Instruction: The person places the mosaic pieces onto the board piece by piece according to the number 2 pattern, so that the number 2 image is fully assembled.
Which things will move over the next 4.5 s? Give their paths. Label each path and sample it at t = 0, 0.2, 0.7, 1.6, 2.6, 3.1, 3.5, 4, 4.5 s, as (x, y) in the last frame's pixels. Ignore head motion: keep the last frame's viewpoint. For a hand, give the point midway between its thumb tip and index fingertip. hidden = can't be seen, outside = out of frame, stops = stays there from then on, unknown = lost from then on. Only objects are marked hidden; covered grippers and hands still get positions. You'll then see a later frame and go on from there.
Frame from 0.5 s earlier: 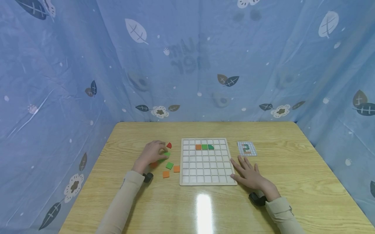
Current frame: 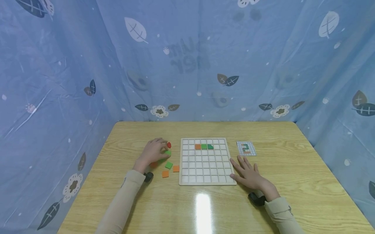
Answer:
light green square tile: (168, 153) (169, 152) (175, 151) (186, 151) (197, 151) (203, 151) (206, 151) (209, 152) (211, 152)
left hand: (169, 155) (170, 154) (177, 154) (187, 154) (199, 154) (204, 153) (208, 154) (212, 154) (214, 154)

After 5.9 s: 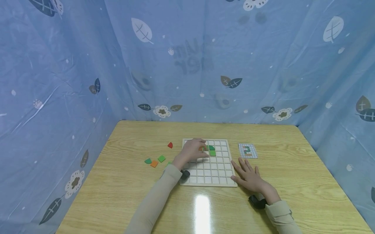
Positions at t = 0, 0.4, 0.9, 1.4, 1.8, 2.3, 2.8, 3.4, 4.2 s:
left hand: (209, 155) (205, 155) (198, 155) (190, 157) (183, 157) (173, 155) (167, 154) (159, 156) (150, 160)

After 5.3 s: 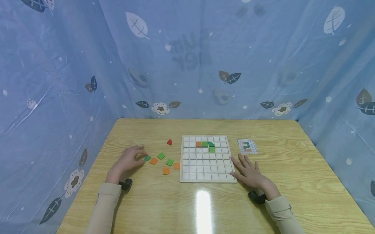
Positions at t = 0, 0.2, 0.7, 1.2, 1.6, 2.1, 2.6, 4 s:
dark green quarter-circle tile: (148, 158) (147, 158) (150, 155) (156, 153) (162, 152) (169, 153) (177, 153) (195, 155)
left hand: (146, 159) (146, 159) (149, 157) (156, 155) (161, 154) (169, 154) (177, 155) (195, 157)

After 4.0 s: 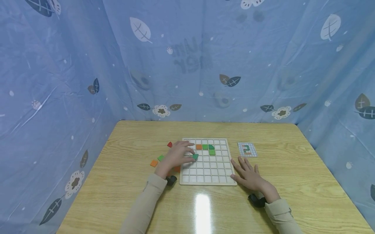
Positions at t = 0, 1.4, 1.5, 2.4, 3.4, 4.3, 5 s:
dark green quarter-circle tile: (195, 157) (210, 157) stops
left hand: (196, 159) (211, 160) (211, 160) (213, 160) (208, 158) (183, 153) (168, 154)

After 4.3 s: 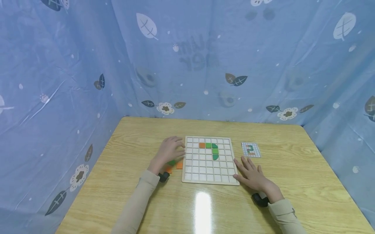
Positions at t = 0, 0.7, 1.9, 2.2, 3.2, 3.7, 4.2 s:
light green square tile: (164, 155) (164, 155) (164, 155) (164, 155) (166, 155) (171, 153) (184, 152)
left hand: (186, 152) (171, 151) (164, 155) (164, 155) (164, 157) (171, 155) (183, 154)

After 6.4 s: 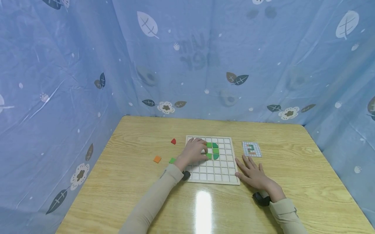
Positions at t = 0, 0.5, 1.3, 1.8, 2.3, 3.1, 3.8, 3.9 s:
left hand: (209, 157) (210, 158) (203, 155) (196, 152) (187, 148) (177, 143) stops

